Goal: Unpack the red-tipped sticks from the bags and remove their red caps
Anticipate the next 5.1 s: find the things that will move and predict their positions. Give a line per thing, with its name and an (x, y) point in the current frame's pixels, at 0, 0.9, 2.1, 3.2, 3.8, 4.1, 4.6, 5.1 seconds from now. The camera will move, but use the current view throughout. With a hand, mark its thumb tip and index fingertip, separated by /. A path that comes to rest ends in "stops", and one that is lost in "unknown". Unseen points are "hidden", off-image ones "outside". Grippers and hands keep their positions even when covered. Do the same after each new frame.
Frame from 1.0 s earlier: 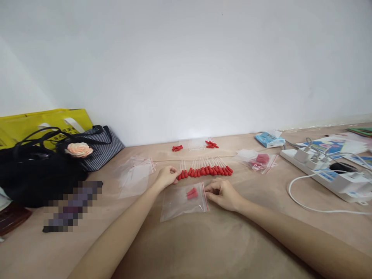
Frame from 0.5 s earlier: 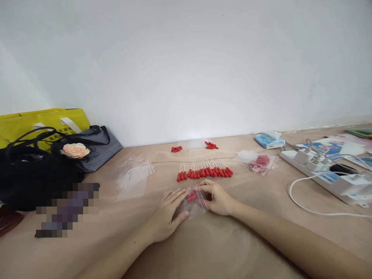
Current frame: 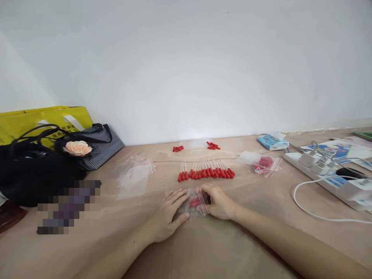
clear zip bag: (188, 204) (185, 221) (131, 184) (133, 191) stops
clear zip bag: (258, 160) (258, 160) (258, 160) (197, 182) (193, 207) stops
bunch of red-tipped sticks: (195, 202) (222, 166) (207, 170) hidden hidden hidden hidden hidden
left hand: (188, 214)/(192, 196) (181, 207)/(178, 199) (144, 185)/(146, 177) (167, 192)/(170, 181) (192, 206)/(197, 199) (206, 203)/(211, 190) (202, 195)/(208, 199) (206, 202)/(204, 206)
right hand: (200, 209)/(199, 201) (219, 170)/(221, 165) (204, 167)/(204, 166) (215, 182)/(204, 179) (215, 194)/(216, 197) (209, 202)/(213, 203) (213, 202)/(207, 202) (213, 200)/(214, 209)

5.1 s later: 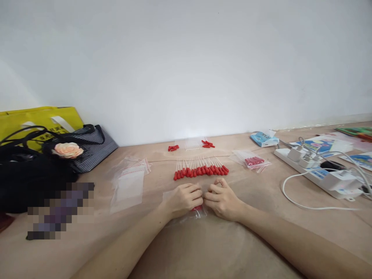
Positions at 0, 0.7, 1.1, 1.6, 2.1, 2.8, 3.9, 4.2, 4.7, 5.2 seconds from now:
bunch of red-tipped sticks: hidden (197, 204) (197, 204) (197, 203) (206, 199) (226, 192) (222, 168) (224, 170) stops
left hand: (201, 200)/(199, 204) (186, 214)/(191, 195) stops
right hand: (207, 197)/(208, 206) (205, 199)/(205, 198) (205, 211)/(205, 200) (201, 210)/(203, 202) (206, 208)/(207, 199) (227, 200)/(226, 195) (223, 170)/(219, 166) (221, 176)/(221, 166) (227, 172)/(221, 168) (230, 172)/(224, 168)

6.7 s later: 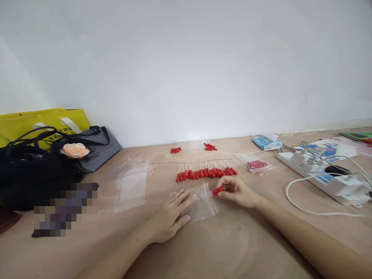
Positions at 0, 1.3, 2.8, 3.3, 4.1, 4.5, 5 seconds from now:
clear zip bag: (195, 204) (191, 205) (130, 191) (126, 193) stops
clear zip bag: (253, 164) (253, 164) hidden (222, 164) (190, 207) (189, 209) (190, 212)
bunch of red-tipped sticks: (217, 191) (234, 171) (234, 172) hidden hidden hidden hidden
left hand: (189, 217)/(195, 197) (179, 197)/(181, 190) (160, 189)/(160, 182) (165, 191)/(168, 182) (188, 222)/(193, 198) (187, 224)/(195, 204) (201, 202)/(207, 201)
right hand: (219, 195)/(221, 191) (235, 169)/(231, 168) unknown

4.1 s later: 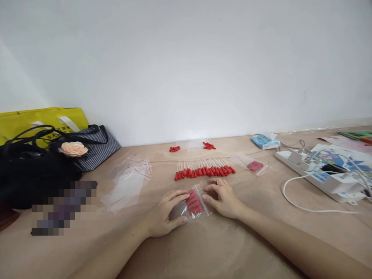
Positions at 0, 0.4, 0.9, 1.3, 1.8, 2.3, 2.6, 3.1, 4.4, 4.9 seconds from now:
bunch of red-tipped sticks: hidden hidden hidden hidden hidden hidden hidden (194, 204) (199, 201) (213, 186)
left hand: (185, 219)/(191, 196) (184, 222)/(192, 202) (199, 200)/(205, 199) (198, 201)/(203, 199) (199, 201)/(201, 204) (196, 197)/(199, 203) (194, 197)/(196, 204) (183, 216)/(189, 197) (182, 209)/(189, 198) (180, 210)/(187, 198)
right hand: (204, 196)/(205, 193) (197, 198)/(201, 200) (208, 207)/(204, 204) (207, 205)/(203, 204) (206, 204)/(202, 209) (202, 201)/(202, 207) (203, 201)/(204, 206) (205, 204)/(201, 204) (202, 209)/(199, 202) (214, 190)/(214, 184)

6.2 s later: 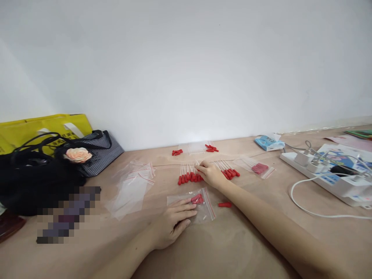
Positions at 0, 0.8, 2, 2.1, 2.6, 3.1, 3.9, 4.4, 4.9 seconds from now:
clear zip bag: (191, 208) (191, 207) (192, 208) (193, 207) (193, 211) (193, 211) (188, 217) stops
bunch of red-tipped sticks: (197, 200) (197, 200) (197, 200) (197, 200) (201, 207) (213, 203) (196, 198) (174, 180) (173, 179)
left hand: (189, 221)/(201, 215) (189, 221)/(199, 214) (184, 209)/(189, 200) (185, 210)/(189, 199) (186, 214)/(192, 205) (185, 214)/(191, 204) (200, 189)/(200, 196) (183, 173)/(175, 174) (180, 171)/(174, 174)
right hand: (198, 172)/(195, 170) (228, 210)/(231, 207) (210, 195)/(212, 197) (206, 201)/(207, 200) (204, 213)/(208, 203) (211, 212)/(213, 206) (203, 209)/(199, 212) (215, 211)/(209, 206) (215, 210)/(211, 210)

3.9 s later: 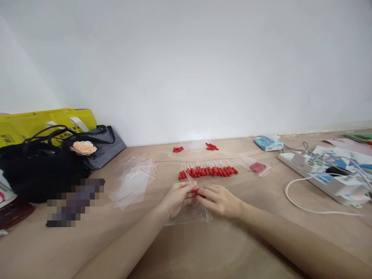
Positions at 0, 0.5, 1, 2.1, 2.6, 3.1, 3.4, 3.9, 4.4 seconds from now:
clear zip bag: (188, 211) (188, 211) (188, 211) (191, 206) (139, 185) (135, 184) (132, 190) (127, 194) (127, 194)
clear zip bag of red-tipped sticks: (254, 166) (254, 166) (254, 166) (254, 166) (254, 166) (250, 161) (249, 151) (194, 202) (196, 204)
bunch of red-tipped sticks: (195, 190) (174, 175) stops
left hand: (199, 183)/(199, 189) (183, 168)/(175, 169) (180, 167)/(174, 169) (191, 209)/(192, 192) (137, 180)/(134, 182) (132, 182)/(127, 176) (147, 186)/(146, 182) (190, 208)/(196, 198) (196, 208)/(201, 194)
right hand: (201, 201)/(197, 203) (212, 204)/(207, 199) (213, 203)/(209, 203) (210, 225)/(202, 215) (246, 162)/(246, 162) (258, 167)/(257, 167) (259, 158)/(257, 158) (206, 209)/(201, 212) (213, 194)/(215, 200)

